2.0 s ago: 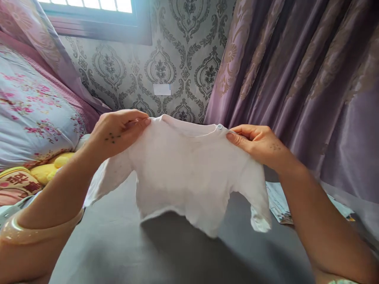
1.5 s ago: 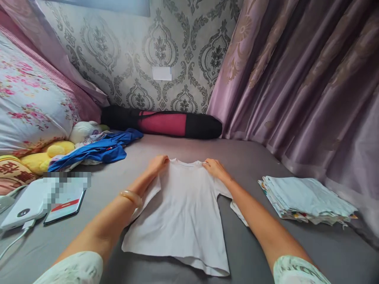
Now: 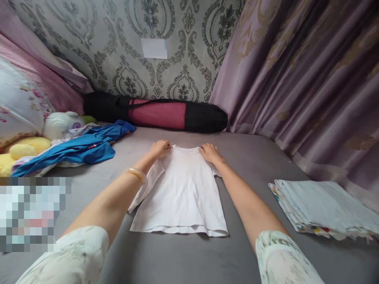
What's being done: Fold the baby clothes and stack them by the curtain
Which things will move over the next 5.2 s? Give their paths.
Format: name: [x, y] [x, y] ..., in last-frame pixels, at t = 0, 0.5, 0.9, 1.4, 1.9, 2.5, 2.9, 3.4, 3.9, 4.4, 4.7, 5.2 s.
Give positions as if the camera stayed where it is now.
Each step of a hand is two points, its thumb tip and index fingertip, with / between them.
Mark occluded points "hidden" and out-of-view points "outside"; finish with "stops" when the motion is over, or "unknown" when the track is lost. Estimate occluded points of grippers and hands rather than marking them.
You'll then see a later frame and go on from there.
left hand: [171, 147]/[169, 147] [173, 147]/[171, 145] [202, 159]/[204, 157] [210, 163]/[212, 160] [210, 163]/[211, 158] [210, 163]/[211, 158] [211, 164]/[212, 158] [212, 164]/[211, 157] [213, 164]/[212, 158] [211, 165]/[212, 157] stops
right hand: [200, 149]/[201, 149] [199, 149]/[199, 147] [233, 168]/[233, 170] [236, 191]/[237, 189] [257, 184]/[248, 182] [255, 180]/[253, 177] [258, 171]/[256, 171] [262, 175]/[258, 173] [248, 171]/[243, 167] [214, 164]/[216, 157] [228, 171]/[230, 163] [244, 176]/[244, 169]

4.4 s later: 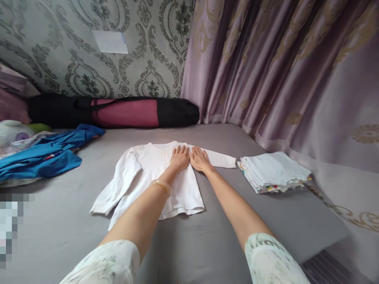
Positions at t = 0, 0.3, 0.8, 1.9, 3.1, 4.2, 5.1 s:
left hand: [189, 155]/[189, 148] [189, 154]/[189, 149] [188, 155]/[186, 149] [143, 185]/[149, 180] [73, 177]/[62, 182] [66, 166]/[60, 165] [127, 159]/[131, 157]
right hand: [190, 153]/[192, 148] [204, 157]/[205, 151] [217, 159]/[218, 153] [169, 150]/[173, 144] [136, 153]/[139, 147] [129, 155]/[136, 148] [129, 155]/[136, 148]

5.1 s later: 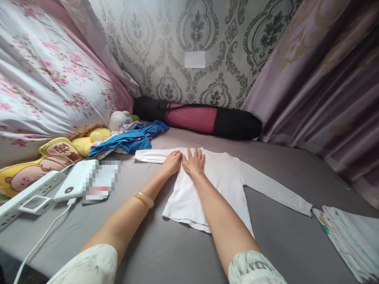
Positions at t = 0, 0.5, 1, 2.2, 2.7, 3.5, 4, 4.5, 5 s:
left hand: [181, 158]/[183, 156] [162, 150]/[162, 150] [161, 149]/[161, 148] [174, 175]/[169, 179] [180, 204]/[169, 205] [172, 201]/[165, 197] [182, 178]/[174, 170] [176, 180]/[182, 175] [179, 180]/[182, 176]
right hand: [184, 154]/[189, 149] [183, 155]/[189, 149] [183, 155]/[189, 149] [239, 184]/[233, 182] [247, 228]/[251, 235] [252, 231]/[247, 221] [224, 196]/[220, 184] [209, 195]/[211, 180] [201, 256]/[194, 226]

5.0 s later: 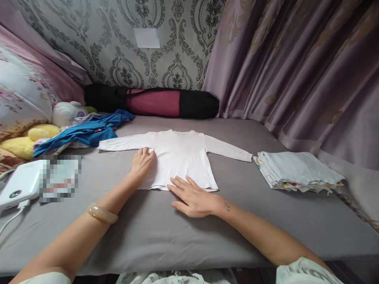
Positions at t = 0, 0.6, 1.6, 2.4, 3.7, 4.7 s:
left hand: [151, 159]/[154, 156] [202, 163]/[205, 159] [211, 180]/[208, 183] [167, 156]/[162, 147] [194, 161]/[195, 156] [208, 149]/[206, 140]
right hand: [173, 203]/[167, 188] [209, 151]/[205, 151] [194, 150]/[192, 145] [186, 154]/[190, 146] [246, 153]/[242, 152] [232, 118]/[234, 120]

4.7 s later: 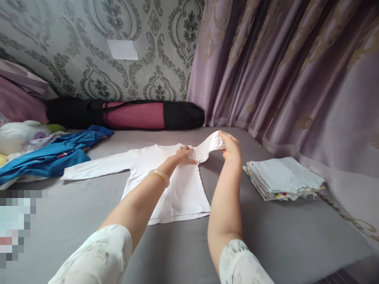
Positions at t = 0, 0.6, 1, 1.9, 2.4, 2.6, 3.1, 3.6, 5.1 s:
left hand: [197, 163]/[194, 153] [195, 161]/[194, 150] [165, 148]/[164, 152] [158, 161]/[160, 150] [152, 154]/[157, 148] [150, 158]/[155, 152] [148, 159]/[154, 154] [164, 157]/[165, 151] [164, 159]/[160, 152]
right hand: [219, 131]/[220, 133] [197, 130]/[199, 132] [182, 136]/[183, 138] [196, 142]/[192, 143] [184, 153]/[189, 147] [182, 155]/[188, 148] [181, 155]/[189, 148] [169, 156]/[170, 149] [170, 153]/[174, 146]

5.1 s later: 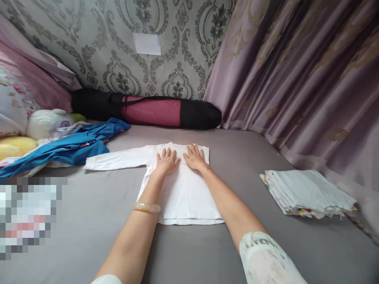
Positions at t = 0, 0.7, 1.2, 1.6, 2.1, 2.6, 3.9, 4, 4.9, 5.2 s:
left hand: [179, 158]/[175, 151] [169, 149]/[164, 143] [120, 144]/[115, 142] [102, 161]/[85, 164] [102, 160]/[100, 160] [95, 146]/[93, 145] [180, 146]/[181, 143] [184, 150]/[185, 145] [158, 159]/[161, 148] [155, 158]/[159, 147]
right hand: [185, 153]/[189, 146] [184, 151]/[187, 143] [176, 153]/[178, 146] [163, 156]/[165, 148] [162, 154]/[164, 148] [147, 156]/[152, 150] [194, 146]/[187, 149] [195, 145]/[186, 149] [193, 151]/[193, 147] [196, 153]/[199, 147]

